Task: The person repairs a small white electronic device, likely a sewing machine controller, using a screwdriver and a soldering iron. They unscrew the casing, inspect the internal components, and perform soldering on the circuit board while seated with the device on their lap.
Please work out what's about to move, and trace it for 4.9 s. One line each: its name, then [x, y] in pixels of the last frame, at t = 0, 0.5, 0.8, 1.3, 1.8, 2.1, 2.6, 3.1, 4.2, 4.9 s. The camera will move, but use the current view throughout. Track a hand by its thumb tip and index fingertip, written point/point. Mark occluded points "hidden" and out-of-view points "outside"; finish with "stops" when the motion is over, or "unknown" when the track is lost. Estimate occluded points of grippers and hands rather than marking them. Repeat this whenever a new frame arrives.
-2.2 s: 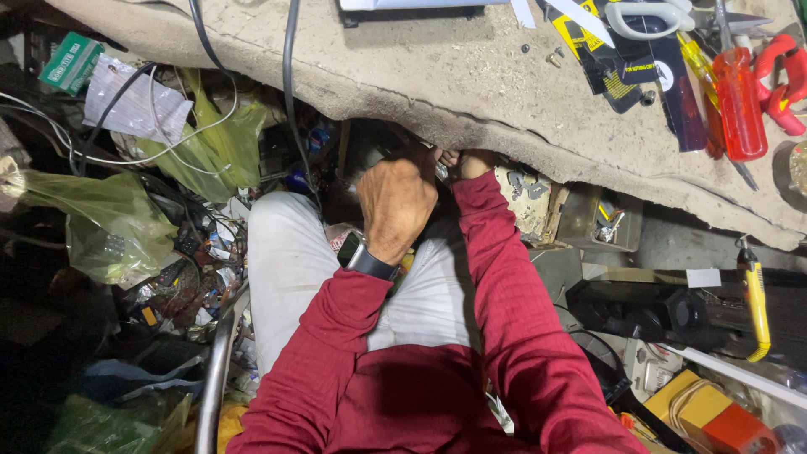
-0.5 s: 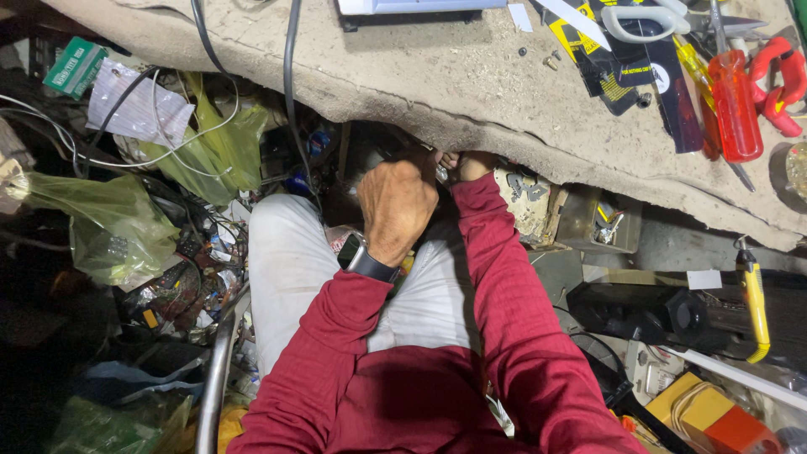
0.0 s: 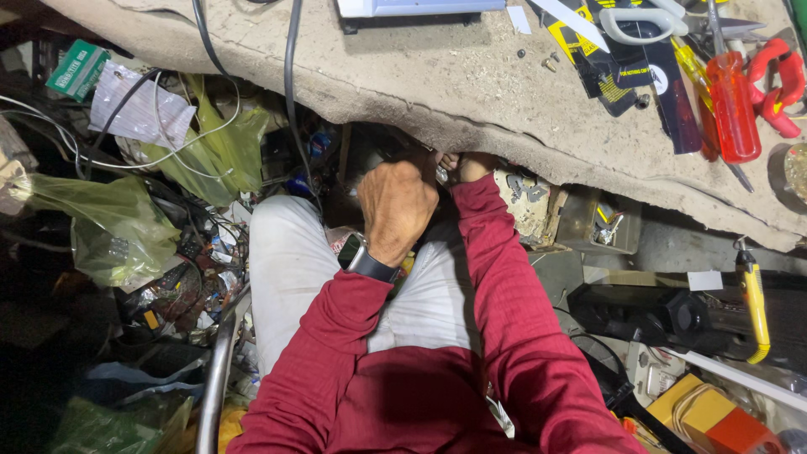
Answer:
left hand: [420, 185]/[412, 191] [419, 184]/[413, 190] [420, 183]/[413, 190] [421, 182]/[414, 190] [425, 175]/[414, 189] [423, 179]/[414, 189] [420, 182]/[413, 190] [421, 182]/[413, 189] [425, 174]/[413, 189] [430, 166]/[413, 189]

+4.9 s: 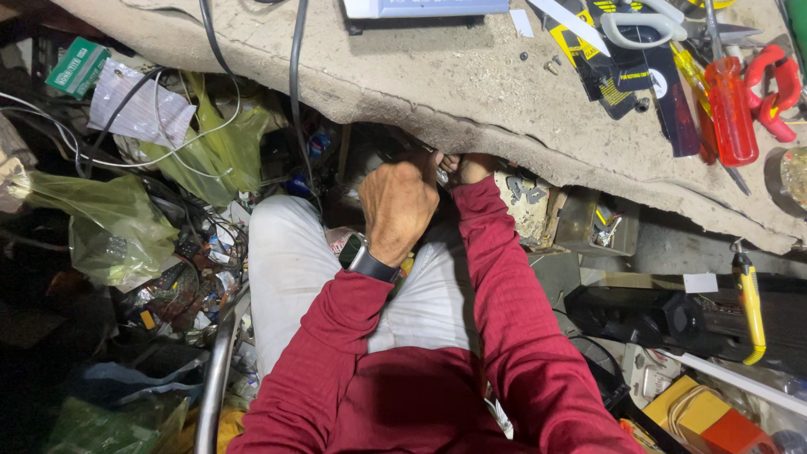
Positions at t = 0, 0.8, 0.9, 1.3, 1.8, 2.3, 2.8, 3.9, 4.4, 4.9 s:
white cassette door panel with MP3 module: [426, 9] [426, 9] [426, 9] [426, 9] [426, 9] [426, 9] [426, 9] [426, 9] [442, 35] [441, 37]
slim red precision screwdriver: hidden hidden hidden hidden hidden hidden hidden [625, 7] outside outside
left hand: [432, 165]/[415, 189] [426, 174]/[414, 190] [426, 174]/[414, 190] [428, 173]/[415, 190] [442, 155]/[415, 188] [440, 154]/[413, 188] [437, 155]/[412, 187] outside [368, 29]/outside [369, 31]/outside
right hand: [483, 130]/[456, 142] [480, 132]/[454, 143] [482, 133]/[456, 145] [484, 133]/[456, 144] [485, 131]/[457, 143] [482, 130]/[455, 143] [484, 129]/[458, 138] [552, 80]/[579, 26] outside outside

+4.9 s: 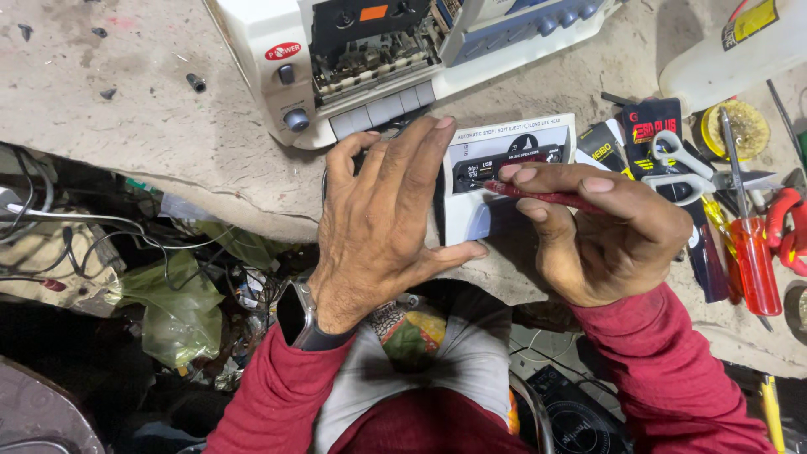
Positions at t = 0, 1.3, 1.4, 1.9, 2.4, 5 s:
slim red precision screwdriver: [555, 197] [531, 188] [532, 188] [530, 184] [522, 187] hidden
left hand: [490, 262]/[440, 124] [481, 254]/[432, 148] [481, 254]/[432, 151] [484, 250]/[431, 166] [482, 250]/[433, 166] unknown
right hand: [540, 199]/[603, 180] [510, 189]/[561, 174] [510, 189]/[561, 175] [512, 185]/[563, 167] [506, 193]/[551, 176] [579, 308]/[625, 323]

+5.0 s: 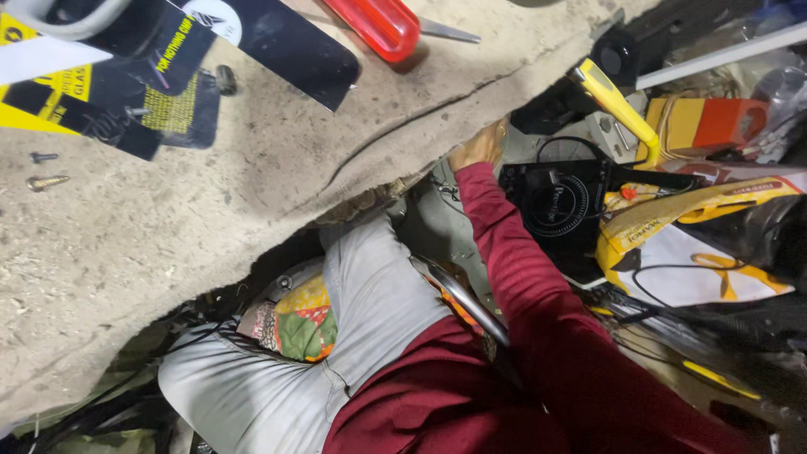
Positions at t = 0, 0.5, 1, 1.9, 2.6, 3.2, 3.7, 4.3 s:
smartphone in a cream case: hidden [501, 143] [509, 164] outside outside hidden hidden hidden
right hand: [445, 125]/[493, 94] [469, 186]/[534, 151] [467, 211]/[538, 178] outside outside outside outside outside

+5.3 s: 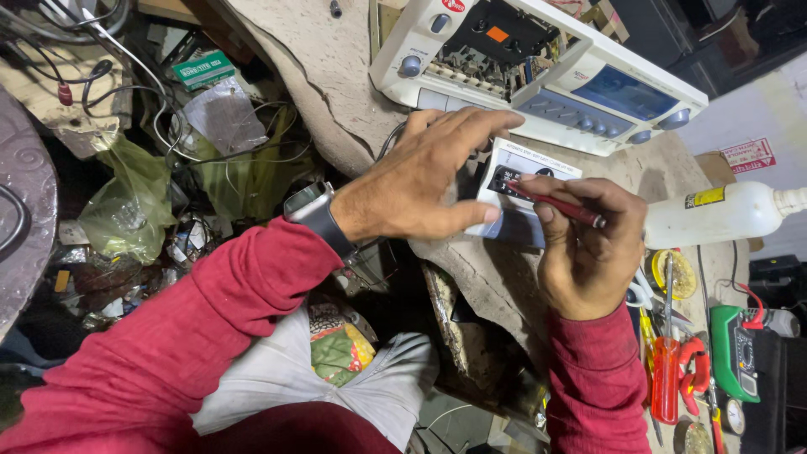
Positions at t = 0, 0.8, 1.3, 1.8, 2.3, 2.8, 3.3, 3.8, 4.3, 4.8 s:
white cassette door panel with MP3 module: [523, 195] [523, 211] [525, 210] [529, 212] [529, 211] [526, 210] [526, 212] [537, 213] [537, 213] hidden
slim red precision screwdriver: [555, 204] [549, 228] [535, 226] [525, 224] [536, 242] [610, 289] [580, 255] [679, 345] [521, 414] [457, 395]
left hand: [489, 218]/[512, 120] [498, 182]/[493, 160] [504, 187]/[502, 154] [505, 190]/[505, 160] [504, 184]/[505, 159] [504, 184]/[502, 163] [521, 174]/[511, 165] [505, 150]/[492, 133] unknown
right hand: [545, 201]/[573, 193] [546, 229]/[581, 228] [544, 239]/[578, 249] [536, 247]/[567, 261] [552, 264]/[588, 289] [628, 300]/[672, 316] [599, 264]/[634, 276] [708, 363]/[727, 386] [531, 427]/[525, 419] [449, 428]/[439, 404]

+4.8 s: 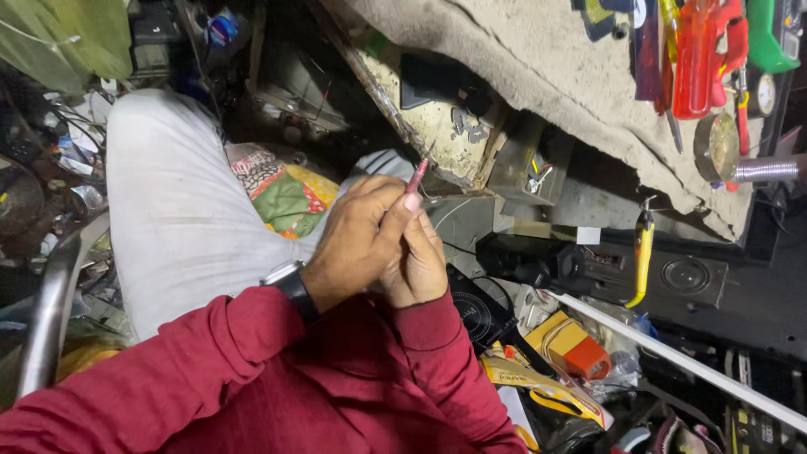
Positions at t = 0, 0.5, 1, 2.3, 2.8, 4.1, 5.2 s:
slim red precision screwdriver: [415, 180] [388, 181] [353, 148] [328, 114] [328, 60] [341, 34] [328, 30]
green lighter: [376, 45] [376, 45] [376, 45] [418, 83] [398, 67] [406, 43] [400, 40]
left hand: [409, 200]/[407, 201] [383, 194]/[386, 184] [347, 160]/[343, 168] [322, 120]/[321, 115] [352, 52]/[344, 40] [371, 39]/[359, 32] [363, 40]/[357, 17]
right hand: [413, 213]/[398, 196] [434, 234]/[436, 231] [426, 115]/[434, 113] [428, 104]/[419, 89] [444, 57]/[409, 51] [434, 15]/[396, 22] [422, 5]/[383, 22]

